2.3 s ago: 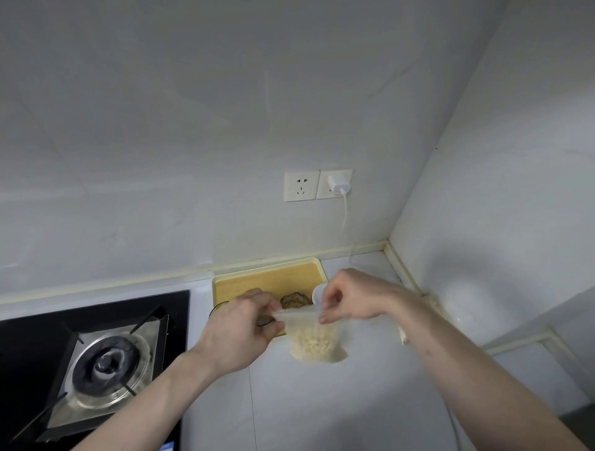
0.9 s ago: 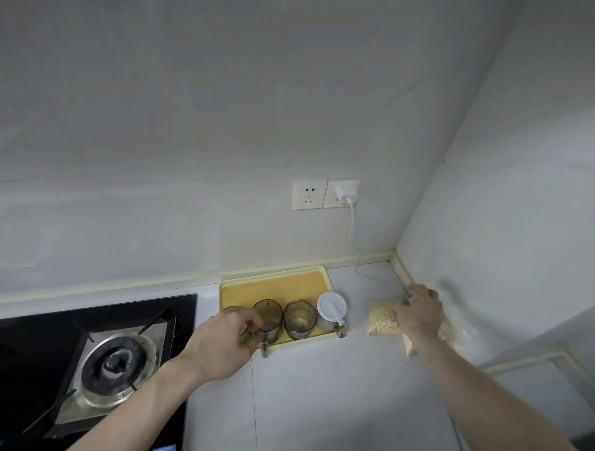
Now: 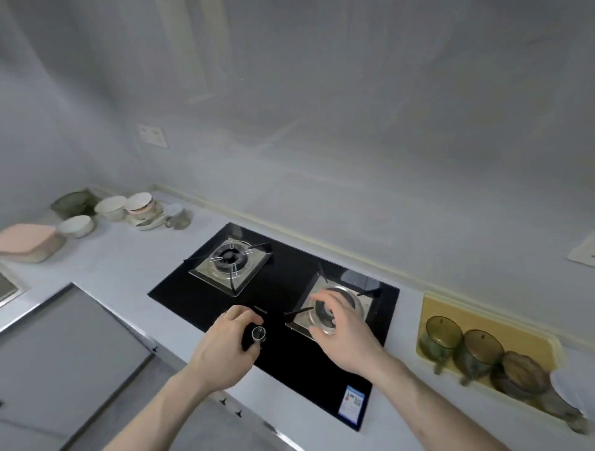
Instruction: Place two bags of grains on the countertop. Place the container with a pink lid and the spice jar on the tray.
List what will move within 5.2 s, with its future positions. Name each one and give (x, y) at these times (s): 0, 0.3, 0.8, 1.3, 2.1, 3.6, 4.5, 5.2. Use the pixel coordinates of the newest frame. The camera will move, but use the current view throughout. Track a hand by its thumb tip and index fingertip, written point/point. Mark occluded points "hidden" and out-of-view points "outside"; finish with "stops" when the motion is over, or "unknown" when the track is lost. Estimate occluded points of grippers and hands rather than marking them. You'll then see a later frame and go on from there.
container with pink lid: (28, 242) (28, 242) (28, 242) (28, 242) (28, 242) (35, 254) (44, 243) (94, 259)
white-lidded spice jar with handle: (177, 216) (177, 216) (177, 216) (177, 216) (177, 216) (177, 216) (137, 238) (159, 275)
left hand: (257, 343)/(263, 322) (137, 351)/(146, 328) (37, 341)/(42, 319) (21, 271)/(23, 255) (27, 230)/(34, 222) (12, 248)/outside (11, 244)/(28, 253) (58, 255)/(73, 262)
right hand: (313, 324)/(310, 294) (203, 321)/(205, 290) (103, 294)/(109, 266) (94, 236)/(98, 218) (98, 222)/(105, 210) (150, 220)/(159, 222) (119, 239)/(117, 242) (127, 285)/(124, 292)

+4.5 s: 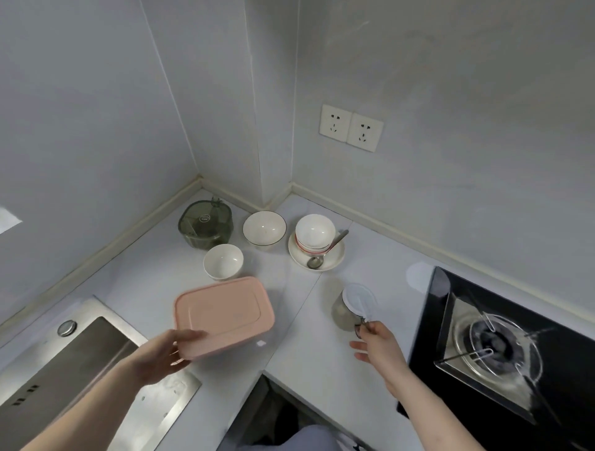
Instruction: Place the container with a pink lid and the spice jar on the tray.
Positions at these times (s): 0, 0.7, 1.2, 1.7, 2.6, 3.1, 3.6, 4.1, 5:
container with pink lid: (224, 316) (381, 387) outside outside outside outside outside outside outside
white-lidded spice jar with handle: (354, 307) outside outside outside outside outside outside outside outside
left hand: (200, 338)/(204, 335) (375, 426)/(363, 412) outside outside outside outside outside outside outside
right hand: (360, 328)/(357, 331) outside outside unknown

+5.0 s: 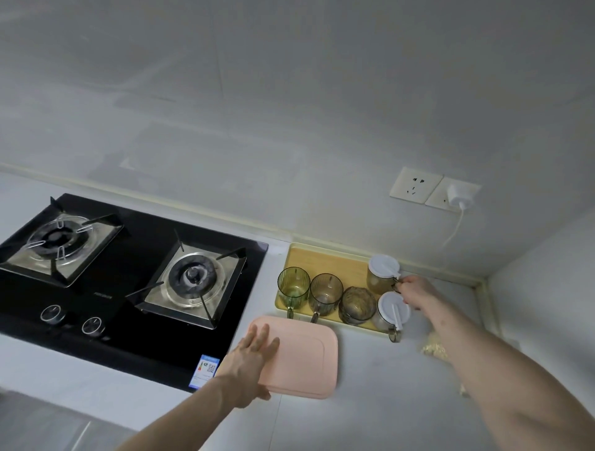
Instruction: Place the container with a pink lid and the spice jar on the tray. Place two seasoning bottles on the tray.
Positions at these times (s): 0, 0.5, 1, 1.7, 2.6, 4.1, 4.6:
left hand: (270, 388)/(279, 330) (269, 387)/(279, 330) (270, 387)/(279, 330) (197, 394)/(205, 352) outside unknown
right hand: (400, 287)/(394, 289) (404, 289)/(403, 291) (400, 302)/(393, 283) (279, 348)/(266, 343) outside unknown

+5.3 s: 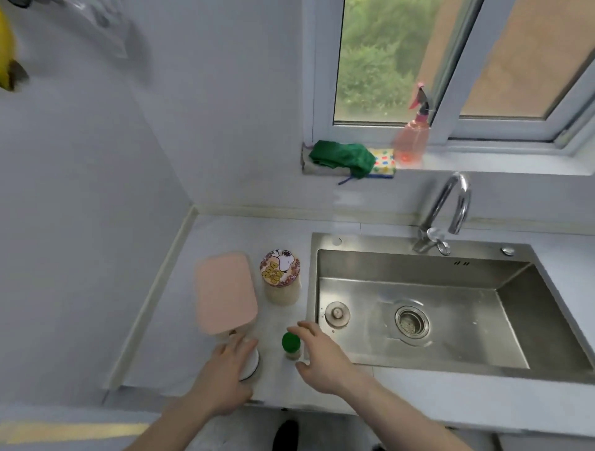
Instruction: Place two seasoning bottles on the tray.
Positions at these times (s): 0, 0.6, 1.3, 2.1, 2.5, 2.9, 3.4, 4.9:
white-lidded seasoning jar: (247, 363) (268, 373) outside hidden hidden hidden hidden hidden
green-capped seasoning bottle: (292, 346) (337, 383) hidden hidden hidden hidden hidden hidden
left hand: (249, 386)/(255, 337) (286, 393)/(283, 349) outside unknown
right hand: (299, 362)/(289, 327) (328, 394)/(334, 368) unknown

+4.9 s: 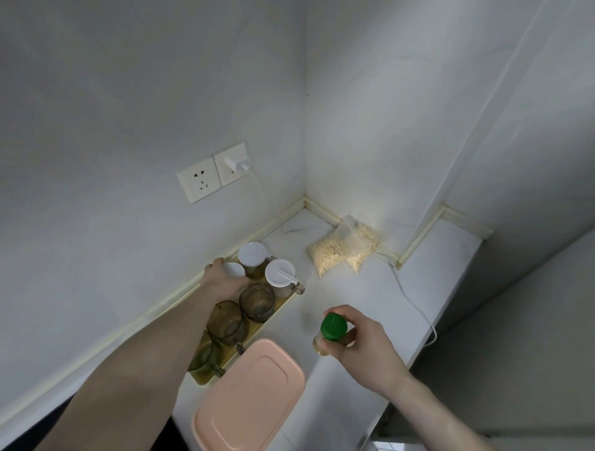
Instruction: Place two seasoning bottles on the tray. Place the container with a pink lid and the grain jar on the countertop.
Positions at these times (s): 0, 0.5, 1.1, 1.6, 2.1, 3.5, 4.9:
green-capped seasoning bottle: (330, 332) (271, 322) (206, 330) (185, 287) (201, 294) (182, 330) hidden
left hand: (251, 279)/(223, 261) (246, 298)/(240, 284) (215, 336)/(210, 328) (191, 278)/(179, 272) (207, 295)/(198, 291) outside unknown
right hand: (323, 342)/(325, 322) (260, 336)/(284, 292) (196, 356)/(225, 310) (254, 334)/(261, 294) (286, 333)/(291, 301) outside/(153, 438) unknown

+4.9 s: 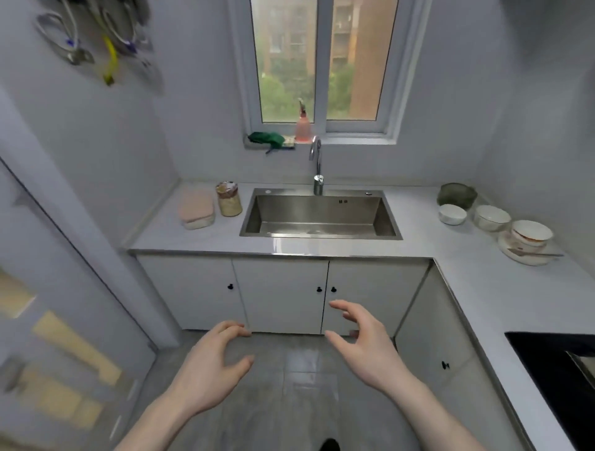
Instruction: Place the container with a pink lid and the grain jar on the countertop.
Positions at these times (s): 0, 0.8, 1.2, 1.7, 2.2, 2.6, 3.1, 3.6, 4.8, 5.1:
container with pink lid: (196, 208) (196, 208) (196, 208) (196, 208) (196, 208) (196, 208) (196, 211) (198, 212) (216, 187) (242, 183)
grain jar with cartoon lid: (229, 199) (229, 199) (229, 199) (231, 195) (232, 203) (226, 200) (225, 207) (227, 209) (253, 191) (274, 186)
left hand: (253, 358)/(252, 339) (232, 237)/(231, 225) (236, 196)/(235, 186) (232, 182)/(226, 173) (232, 187)/(231, 181) (198, 192)/(189, 189) (191, 212)/(184, 221) (191, 213)/(187, 219) (204, 179)/(203, 188) (227, 172)/(228, 180)
right hand: (329, 332)/(330, 304) (280, 215)/(280, 201) (285, 203)/(286, 191) (257, 182)/(260, 174) (251, 191)/(255, 182) (221, 188)/(228, 176) (214, 194)/(221, 182) (212, 195)/(224, 183) (234, 180)/(248, 165) (251, 173)/(271, 159)

